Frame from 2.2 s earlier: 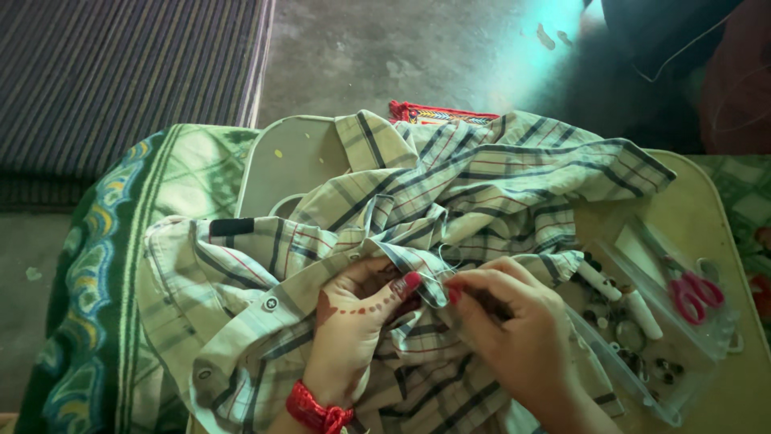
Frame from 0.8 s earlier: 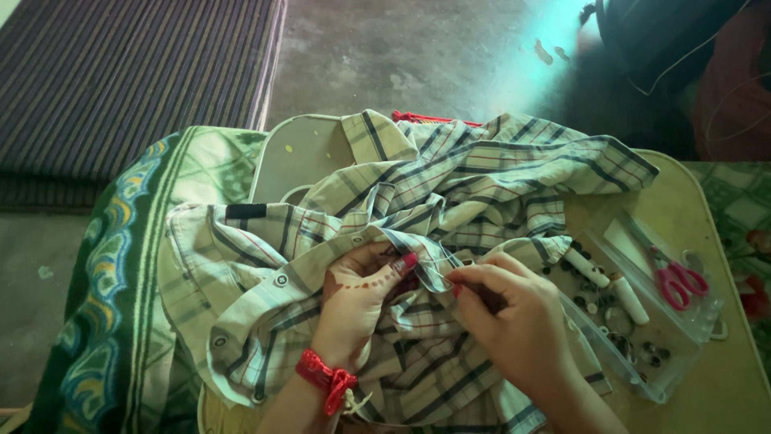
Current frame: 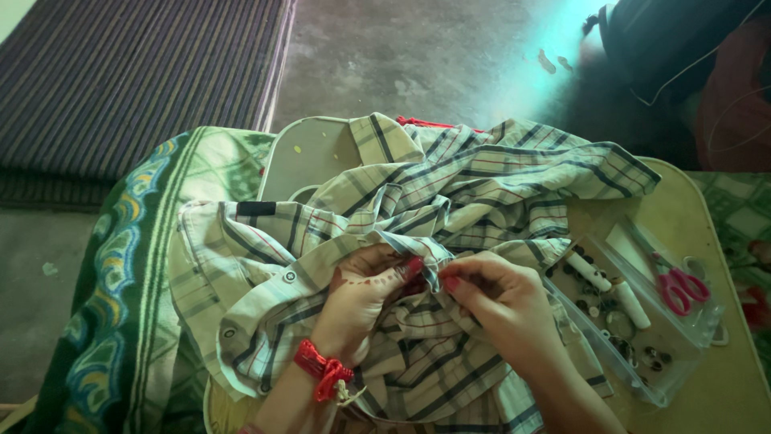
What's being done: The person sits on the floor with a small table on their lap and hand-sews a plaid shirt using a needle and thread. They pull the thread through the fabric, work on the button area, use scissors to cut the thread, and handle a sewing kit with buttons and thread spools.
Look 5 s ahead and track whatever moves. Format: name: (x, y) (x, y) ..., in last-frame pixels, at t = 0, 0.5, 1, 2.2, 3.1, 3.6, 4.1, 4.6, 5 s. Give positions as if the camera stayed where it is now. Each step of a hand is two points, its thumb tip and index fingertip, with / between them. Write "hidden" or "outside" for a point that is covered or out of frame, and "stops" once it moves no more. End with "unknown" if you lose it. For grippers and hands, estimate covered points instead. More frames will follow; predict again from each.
needle with white thread: (434, 272) (422, 268) (448, 280) (435, 283) (440, 295) (444, 288) (452, 284) (437, 288) hidden
left hand: (406, 265)/(417, 253) (417, 266)/(424, 257) (424, 266)/(422, 258) (408, 274)/(414, 262) (411, 260)/(411, 247) (414, 255)/(415, 245) (404, 256)/(406, 243) (407, 245)/(405, 235) (380, 237)/(379, 226)
right hand: (453, 285)/(443, 275) (444, 272)/(446, 256) (464, 291)/(464, 283) (452, 281)/(449, 273) (468, 303)/(463, 302) (455, 297)/(452, 294) (479, 293)/(469, 279) (454, 311)/(444, 314) (446, 353)/(436, 368)

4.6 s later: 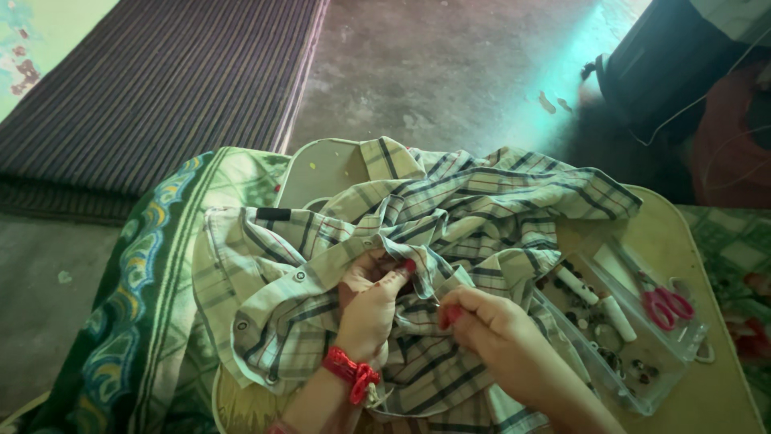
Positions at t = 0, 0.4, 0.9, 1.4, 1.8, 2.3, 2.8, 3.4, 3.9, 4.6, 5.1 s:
plaid shirt: (395, 256) (391, 250) (393, 244) (392, 247) (394, 254) (394, 254) (389, 258) (387, 258) (389, 255) (378, 252) (378, 252)
pink-handled scissors: (652, 292) (652, 292) (652, 292) (652, 292) (652, 292) (652, 292) (652, 292) (652, 292) (652, 292) (627, 292) (614, 291)
left hand: (408, 261)/(408, 253) (384, 254)/(383, 244) (390, 260)/(384, 242) (410, 260)/(404, 245) (428, 273)/(424, 230) (427, 267)/(412, 287) (405, 268)/(385, 285) (399, 297)/(398, 298) (440, 279)/(436, 269) (445, 233)/(444, 222) (572, 330)/(574, 302)
right hand: (451, 325)/(442, 328) (443, 366)/(433, 381) (491, 276)/(472, 260) (438, 274)/(443, 260) (452, 268)/(444, 255) (491, 295)/(500, 287) (492, 288)/(494, 283) (541, 228)/(529, 213) (454, 285)/(471, 203) (578, 281)/(577, 266) (624, 303)/(630, 296)

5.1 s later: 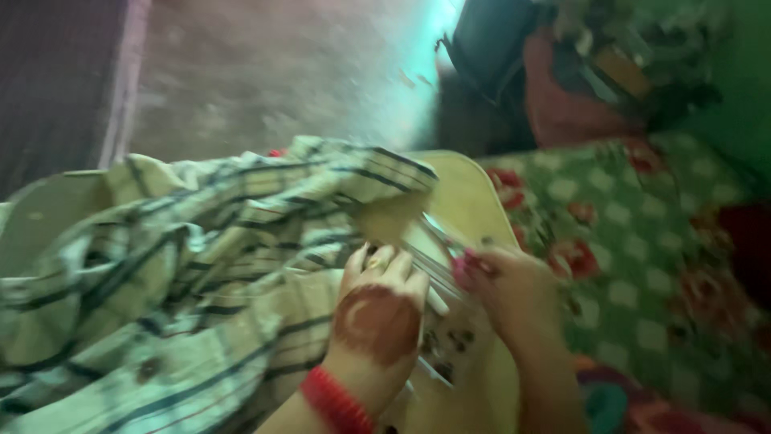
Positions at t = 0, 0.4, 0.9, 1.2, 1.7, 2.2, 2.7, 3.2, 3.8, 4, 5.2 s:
plaid shirt: (193, 289) (193, 289) (193, 289) (193, 289) (216, 301) (230, 301) (223, 298) stops
pink-handled scissors: (455, 257) (451, 258) (471, 242) (414, 268) (296, 330) (283, 402) (309, 402) (298, 406) (291, 407) (292, 410) (331, 377)
left hand: (417, 310)/(415, 281) (430, 306)/(425, 276) (405, 336)/(414, 298) (255, 318)/(259, 286) (250, 372)/(198, 324) (242, 349)/(254, 353) (243, 344)/(252, 326) (244, 344)/(250, 327) (243, 350)/(248, 322) (243, 352)/(246, 322) (245, 335)/(256, 327)
right hand: (467, 265)/(473, 256) (461, 272)/(462, 260) (479, 270)/(474, 254) (425, 260)/(425, 218) (332, 331)/(312, 315) (344, 410)/(310, 411) (346, 420)/(330, 428) (337, 427)/outside (337, 427)/(322, 430) (347, 424)/(322, 427) (389, 370)/(350, 390)

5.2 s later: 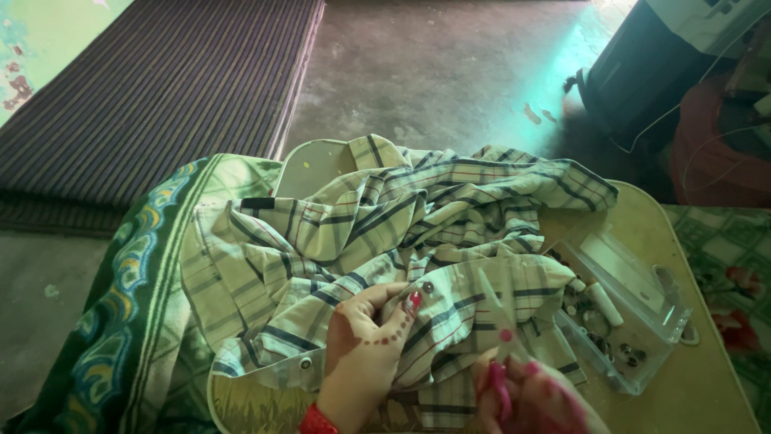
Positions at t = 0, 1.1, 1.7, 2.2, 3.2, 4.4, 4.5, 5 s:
pink-handled scissors: (504, 347) (468, 307) (503, 312) (472, 352) (470, 353) (474, 360) (467, 362) (567, 317)
left hand: (416, 296)/(418, 294) (454, 343)/(440, 324) (426, 325)/(425, 343) (412, 328)/(426, 332) (398, 310)/(405, 318) (380, 308)/(399, 304) (403, 308)/(414, 298) (555, 276)/(560, 283)
right hand: (537, 365)/(485, 375) (462, 317)/(469, 283) (470, 342)/(483, 307) (482, 395)/(485, 330) (486, 389)/(482, 331) (460, 381)/(473, 341) (468, 387)/(472, 348) (571, 355)/(586, 337)

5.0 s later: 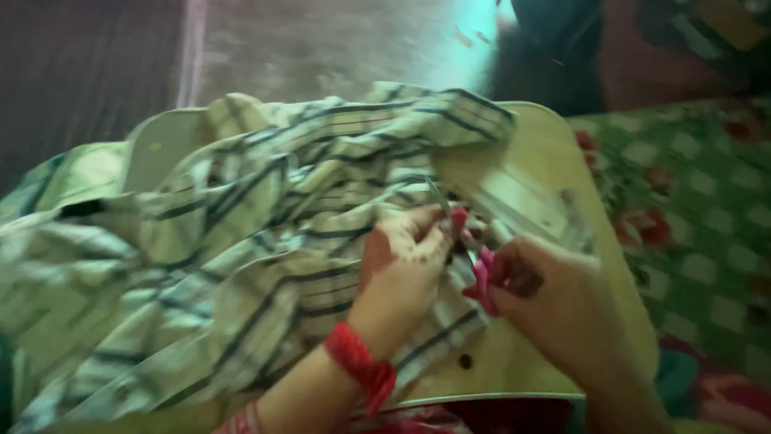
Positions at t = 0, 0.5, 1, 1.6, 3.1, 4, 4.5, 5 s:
plaid shirt: (253, 247) (253, 247) (253, 247) (273, 232) (266, 243) stops
pink-handled scissors: (472, 262) (520, 218) (533, 217) stops
needle with white thread: hidden hidden hidden hidden (387, 254) (386, 228) (382, 228) (378, 260)
left hand: (460, 220)/(470, 225) (497, 242)/(493, 209) (348, 250)/(319, 215) (358, 339)/(342, 332) (338, 222)/(357, 210) (290, 227)/(307, 220) (357, 235)/(383, 238) (352, 217)/(380, 224)
right hand: (491, 294)/(504, 273) (528, 235)/(532, 226) (457, 256)/(457, 241) (417, 320)/(433, 303) (412, 276)/(398, 275) (461, 228)/(445, 237) (412, 238)/(401, 228) (390, 275)/(409, 273)

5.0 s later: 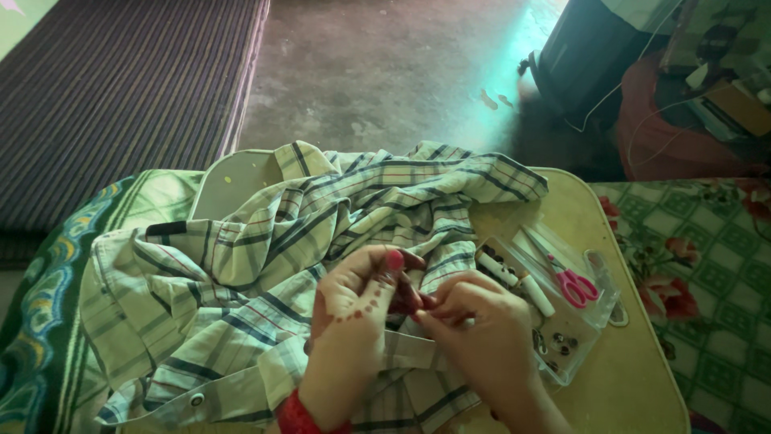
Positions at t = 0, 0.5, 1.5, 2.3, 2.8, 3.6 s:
needle with white thread: (412, 301) (424, 302) hidden (419, 316) (424, 309) (436, 301)
left hand: (394, 259)/(418, 267) (369, 256)/(395, 259) (418, 290)/(439, 294) (385, 273)/(407, 279) (382, 270)/(404, 272) (356, 254)/(379, 251)
right hand: (420, 318)/(439, 317) (436, 314)/(438, 305) (449, 320)/(433, 281) (431, 328)/(442, 313) (447, 319)/(438, 312) (473, 311)/(463, 309)

